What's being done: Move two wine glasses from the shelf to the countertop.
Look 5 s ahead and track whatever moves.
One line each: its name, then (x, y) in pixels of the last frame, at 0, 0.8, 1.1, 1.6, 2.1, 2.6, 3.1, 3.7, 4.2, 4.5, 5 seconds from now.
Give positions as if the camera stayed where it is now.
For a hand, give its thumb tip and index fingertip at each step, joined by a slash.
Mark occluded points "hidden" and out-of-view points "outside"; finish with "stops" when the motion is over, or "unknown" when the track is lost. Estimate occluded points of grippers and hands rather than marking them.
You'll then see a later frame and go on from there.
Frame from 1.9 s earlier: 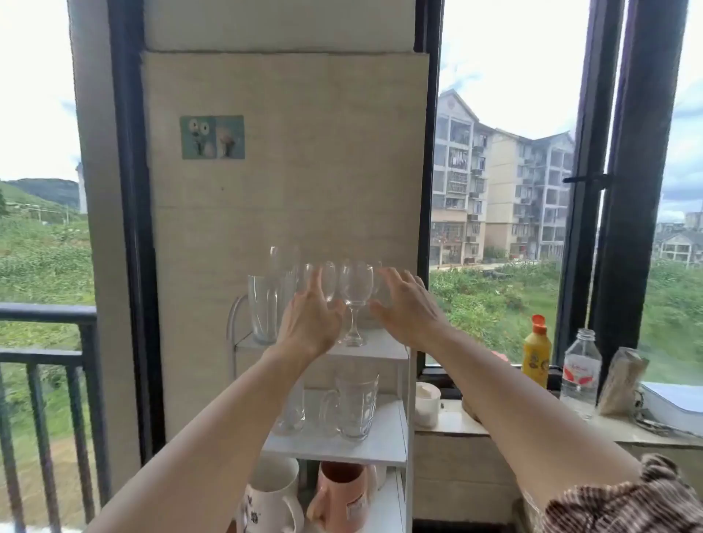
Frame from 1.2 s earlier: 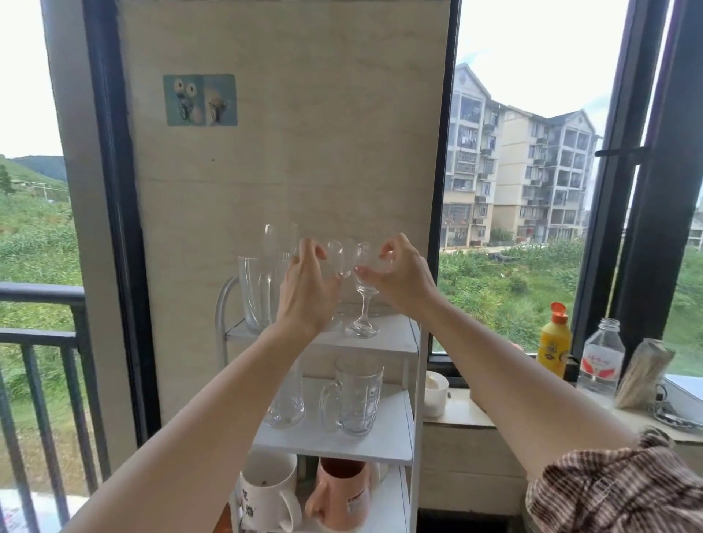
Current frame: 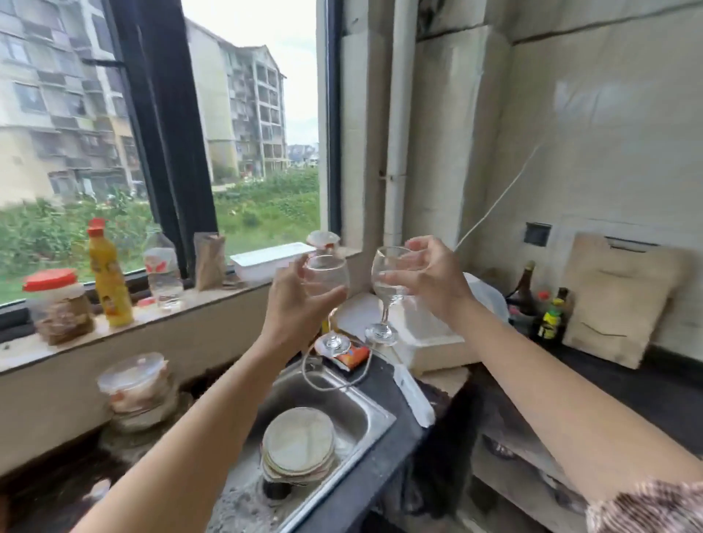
small wine glass: (327, 295) (637, 325) (685, 347) outside (698, 368) stops
small wine glass: (389, 287) (694, 335) outside outside outside stops
left hand: (349, 289)/(320, 256) (662, 324)/(642, 301) outside/(690, 326) outside outside outside/(700, 349) (665, 327)/(654, 316) (502, 339)/(484, 332) (267, 436)/(232, 417) outside outside
right hand: (377, 274)/(402, 245) (686, 329)/outside outside outside outside outside (694, 328)/(691, 319) (524, 334)/(511, 320) (320, 402)/(301, 372) (93, 381)/(84, 342) outside

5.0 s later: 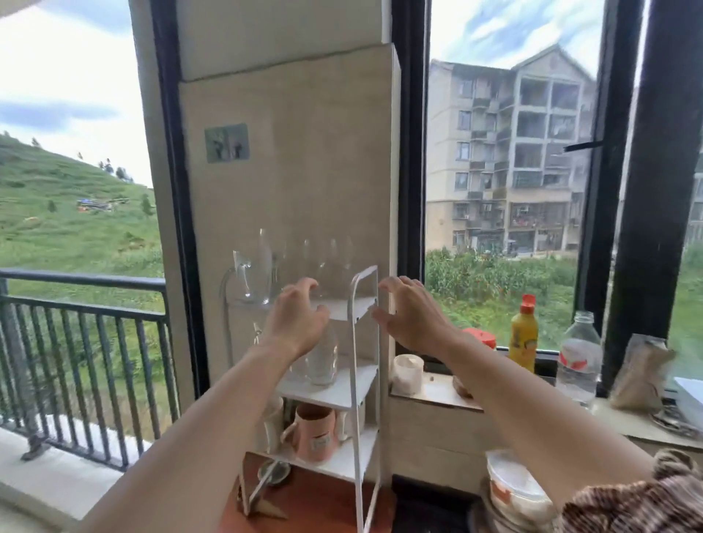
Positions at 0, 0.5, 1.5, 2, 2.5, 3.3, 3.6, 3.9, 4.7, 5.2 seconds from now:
small wine glass: (316, 267) (316, 267) (342, 220) (676, 385) hidden hidden hidden hidden hidden hidden
small wine glass: (342, 265) (342, 265) (384, 221) outside hidden hidden hidden hidden hidden hidden
left hand: (322, 304)/(314, 282) (314, 255)/(303, 228) (349, 220)/(338, 202) outside/(673, 328) unknown
right hand: (372, 307)/(381, 286) (337, 248)/(356, 232) (372, 211)/(403, 194) outside unknown

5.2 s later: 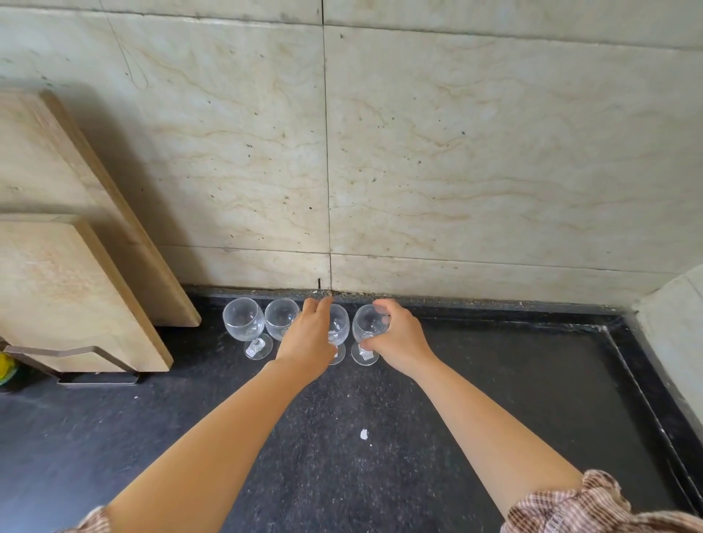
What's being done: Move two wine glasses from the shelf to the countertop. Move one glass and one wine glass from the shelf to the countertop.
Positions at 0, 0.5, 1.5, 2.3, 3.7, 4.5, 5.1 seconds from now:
left hand: (326, 343)/(328, 293) (267, 348)/(261, 305) unknown
right hand: (362, 343)/(369, 305) (316, 328)/(328, 292) unknown

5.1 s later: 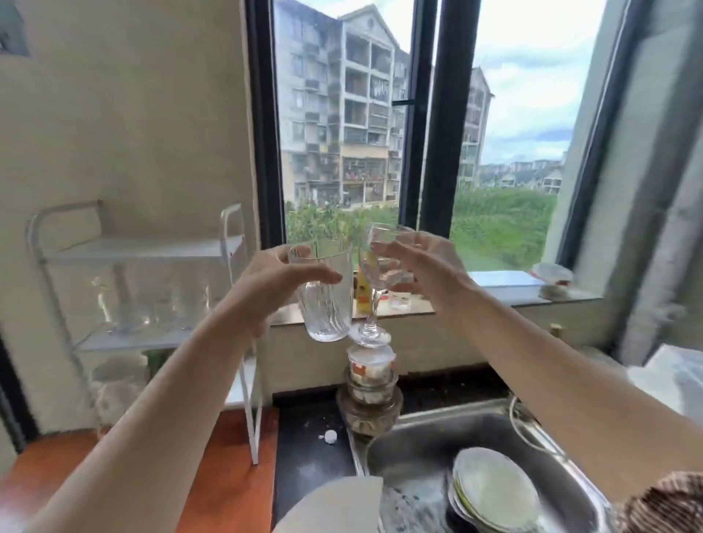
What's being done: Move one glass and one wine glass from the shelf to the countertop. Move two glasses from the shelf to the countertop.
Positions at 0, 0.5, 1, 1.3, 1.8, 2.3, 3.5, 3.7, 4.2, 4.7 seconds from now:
large wine glass: (379, 275) outside outside hidden hidden hidden hidden hidden hidden hidden
ribbed glass mug: (324, 291) outside outside outside hidden outside outside outside outside hidden
left hand: (347, 280)/(326, 252) outside outside unknown
right hand: (370, 245)/(386, 240) outside unknown

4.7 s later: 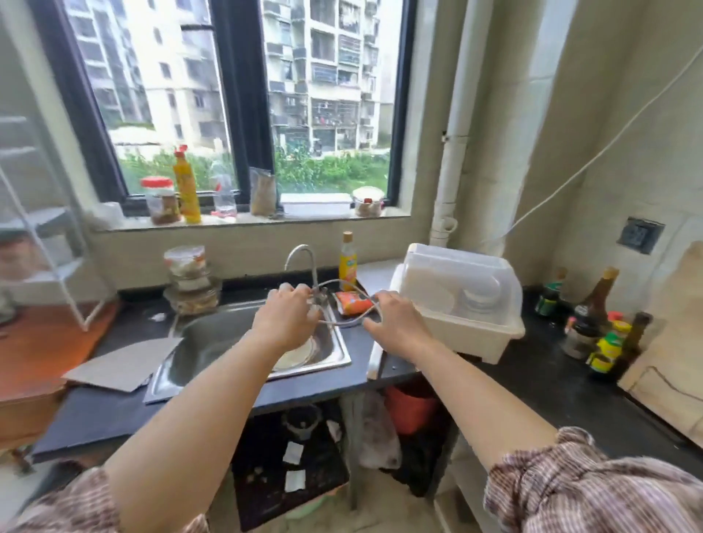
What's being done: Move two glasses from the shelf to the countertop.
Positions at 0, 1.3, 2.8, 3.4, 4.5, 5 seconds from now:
smooth flared glass mug: hidden outside outside (139, 303) (637, 462) outside
patterned glass mug: hidden outside outside (179, 305) outside outside
left hand: (314, 303)/(307, 291) outside outside (131, 288)/(132, 300) (637, 437)/(637, 454) outside
right hand: (365, 316)/(374, 300) outside outside (179, 297)/(164, 304) outside outside

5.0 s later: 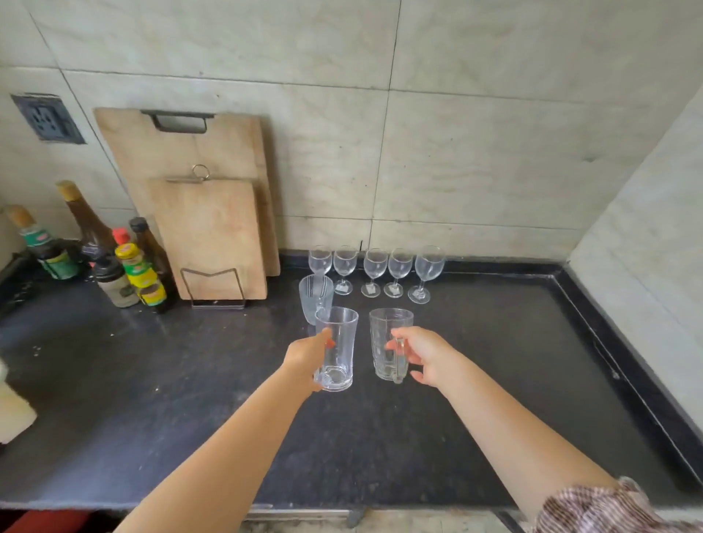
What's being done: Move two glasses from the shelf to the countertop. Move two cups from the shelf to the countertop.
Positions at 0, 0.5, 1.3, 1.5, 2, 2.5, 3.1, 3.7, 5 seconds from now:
smooth flared glass mug: (335, 348) (356, 297) (359, 295) (359, 296) (360, 299) (360, 299) hidden hidden hidden
patterned glass mug: (391, 344) (401, 305) (397, 301) (398, 300) (399, 302) (399, 302) hidden hidden hidden
left hand: (330, 331)/(336, 345) (354, 294)/(364, 301) (364, 300)/(363, 306) (364, 301)/(365, 306) (346, 310)/(348, 311) (166, 448)/(164, 430) unknown
right hand: (390, 336)/(387, 342) (402, 304)/(397, 315) (397, 312)/(394, 318) (396, 312)/(395, 317) (395, 309)/(404, 310) (231, 418)/(237, 395) unknown

